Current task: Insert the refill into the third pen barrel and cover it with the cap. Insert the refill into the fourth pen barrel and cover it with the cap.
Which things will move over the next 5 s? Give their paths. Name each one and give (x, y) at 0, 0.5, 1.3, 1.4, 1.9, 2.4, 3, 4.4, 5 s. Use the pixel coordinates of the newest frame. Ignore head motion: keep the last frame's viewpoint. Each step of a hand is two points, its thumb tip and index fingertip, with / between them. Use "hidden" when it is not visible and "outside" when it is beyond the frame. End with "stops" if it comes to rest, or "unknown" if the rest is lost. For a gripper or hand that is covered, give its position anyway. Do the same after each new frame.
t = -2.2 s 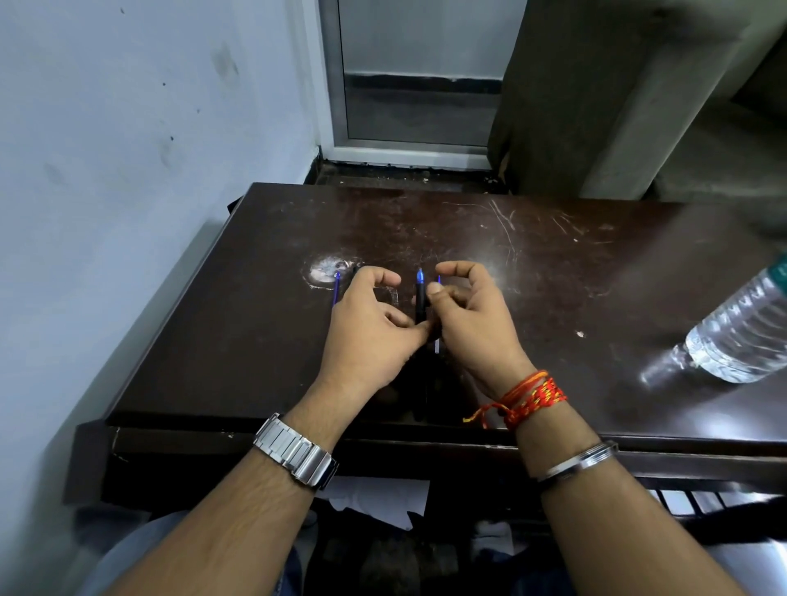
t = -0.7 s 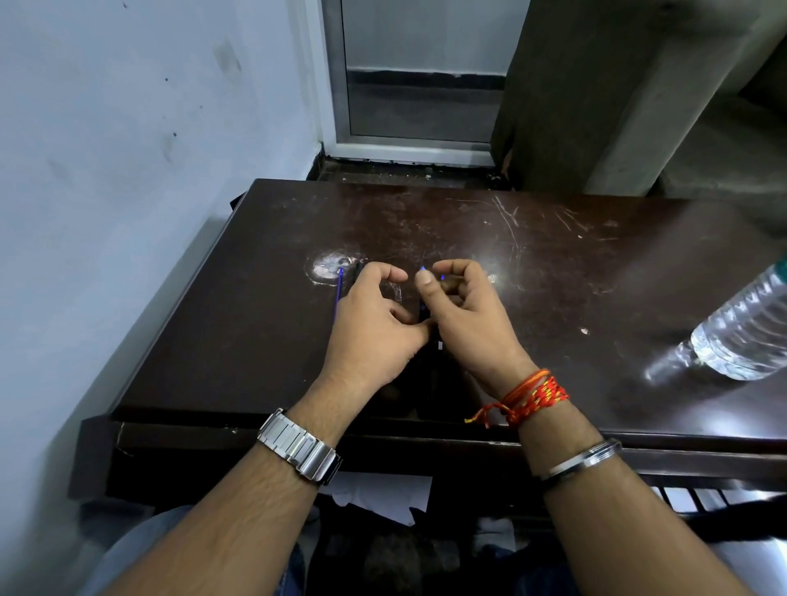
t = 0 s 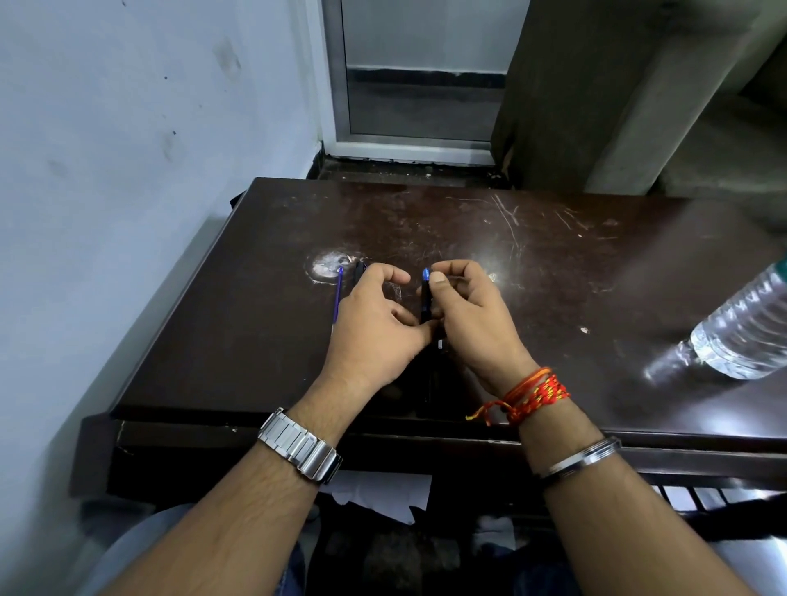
black pen barrel: (429, 350) (430, 375) (422, 372) (423, 373) (421, 370) (425, 400) hidden hidden hidden
black pen grip with blue tip: (425, 292) (496, 253) hidden hidden hidden (495, 323) hidden hidden hidden
blue ink refill: hidden (444, 316) (426, 309) (427, 310) (426, 307) (492, 278) (436, 298) (429, 295) (424, 299)
left hand: (441, 325)/(413, 285) (457, 349)/(441, 327) (443, 340)/(421, 326) (444, 340)/(422, 325) (443, 334)/(421, 313) (443, 357)/(443, 348) (433, 317)/(424, 338) (433, 323)/(424, 334) (428, 322)/(420, 334)
right hand: (429, 272)/(429, 268) (499, 243)/(497, 243) (502, 296)/(503, 310) (504, 297)/(505, 314) (430, 271)/(438, 309) (507, 241)/(497, 262) (440, 272)/(438, 291) (421, 310)/(423, 323) (416, 307)/(423, 322)

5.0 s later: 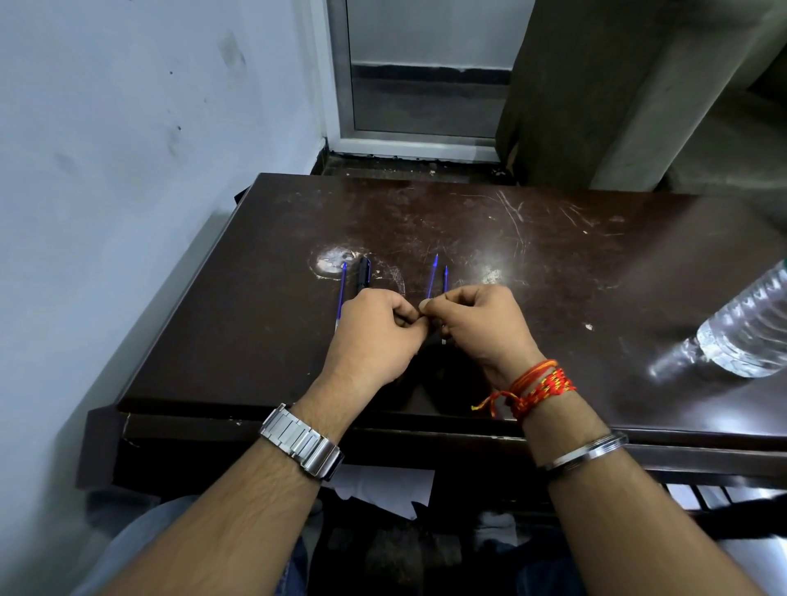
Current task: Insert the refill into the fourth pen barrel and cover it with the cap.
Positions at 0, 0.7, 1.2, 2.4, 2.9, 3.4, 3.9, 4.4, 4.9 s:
blue ink refill: (429, 292) (458, 300) (451, 305) (445, 312) stops
blue ink refill: (341, 297) (341, 297) (341, 297) (353, 265) (450, 242) (435, 243) (437, 239) (391, 272) (394, 280)
left hand: (431, 318)/(424, 329) (446, 312)/(431, 325) (437, 314)/(426, 330) (356, 293)/(347, 314) (434, 297)/(411, 288) (435, 305)/(410, 278) (437, 306)/(417, 281) (419, 291)/(401, 266) (403, 289)/(395, 287)
right hand: (420, 303)/(427, 317) (455, 298)/(457, 305) (453, 300)/(452, 304) (420, 288)/(424, 305) (435, 258)/(430, 271) (421, 263)/(419, 267) (421, 263)/(419, 267) (480, 256)/(460, 278) (493, 301)/(497, 308)

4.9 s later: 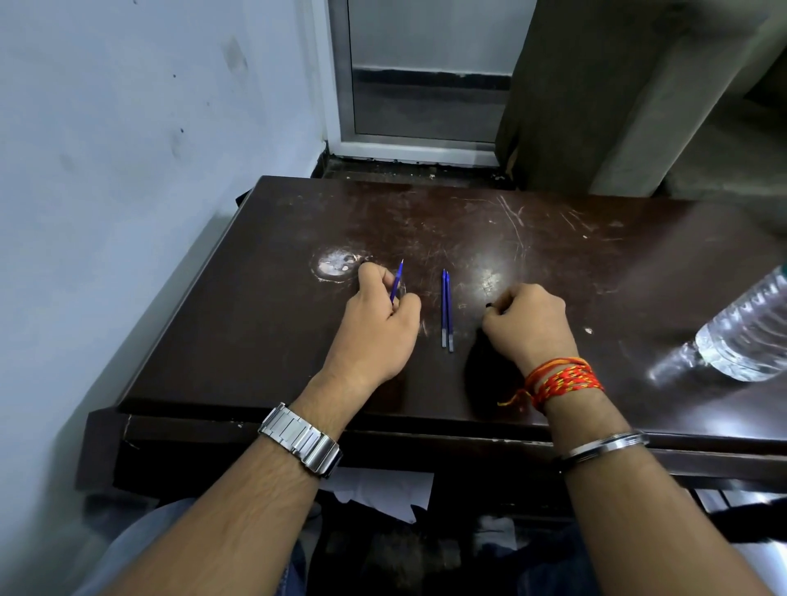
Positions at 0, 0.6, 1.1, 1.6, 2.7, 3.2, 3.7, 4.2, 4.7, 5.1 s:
black pen grip with blue tip: hidden (500, 280) (460, 253) (452, 258) (415, 285) stops
blue ink refill: (396, 283) (411, 290) (429, 301) (429, 299) hidden hidden hidden hidden hidden hidden
left hand: (405, 292)/(397, 290) (410, 302)/(416, 296) (429, 314)/(436, 308) (428, 312)/(434, 306) (420, 303)/(411, 275) (413, 301)/(409, 274) stops
right hand: (494, 305)/(498, 311) (493, 283)/(501, 275) (459, 260)/(455, 249) (452, 264)/(447, 256) (413, 284)/(439, 276) (407, 284)/(415, 273) (404, 289)/(412, 281) (402, 294)/(409, 283) (403, 291)/(416, 286) (405, 286)/(408, 283)

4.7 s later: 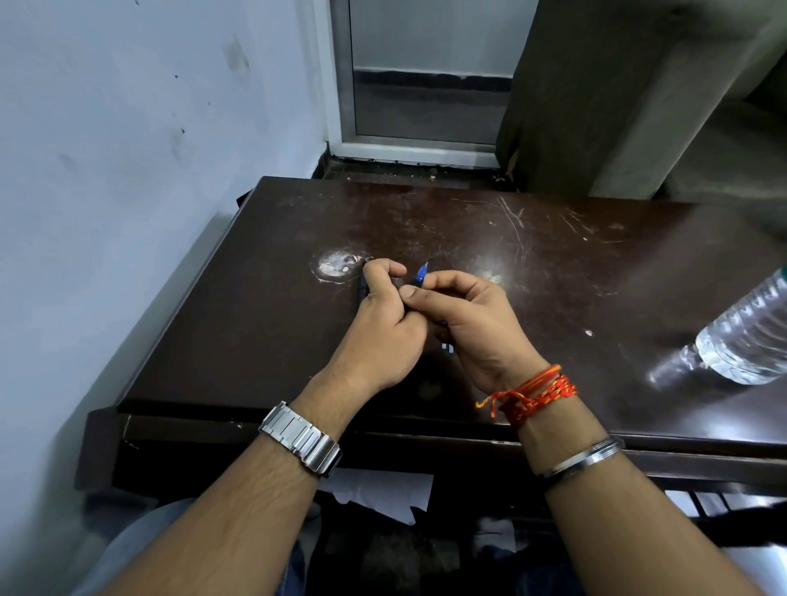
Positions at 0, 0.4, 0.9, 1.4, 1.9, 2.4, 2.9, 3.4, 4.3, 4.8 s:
black pen barrel: hidden hidden hidden hidden hidden hidden (420, 344) (419, 357) (342, 296) (349, 310)
black pen grip with blue tip: (417, 284) (411, 285) (410, 286) (432, 275) (436, 280) (411, 270) (440, 302) (437, 304) hidden hidden
black pen cap with blue clip: hidden hidden hidden hidden hidden hidden (477, 286) (451, 263) (354, 264) (345, 273)
left hand: (410, 303)/(405, 270) (411, 301)/(406, 272) (412, 297)/(404, 271) (418, 296)/(417, 276) (427, 303)/(422, 273) (412, 289)/(407, 280) (442, 328)/(445, 328) (444, 327)/(448, 327) (356, 283)/(352, 285) (355, 280)/(348, 296)
right hand: (403, 292)/(415, 287) (405, 288)/(408, 284) (408, 284)/(414, 285) (421, 278)/(423, 270) (421, 271)/(418, 274) (460, 272)/(474, 285) (480, 294)/(475, 305) (446, 268)/(451, 263) (395, 288)/(447, 241) (401, 304)/(422, 278)

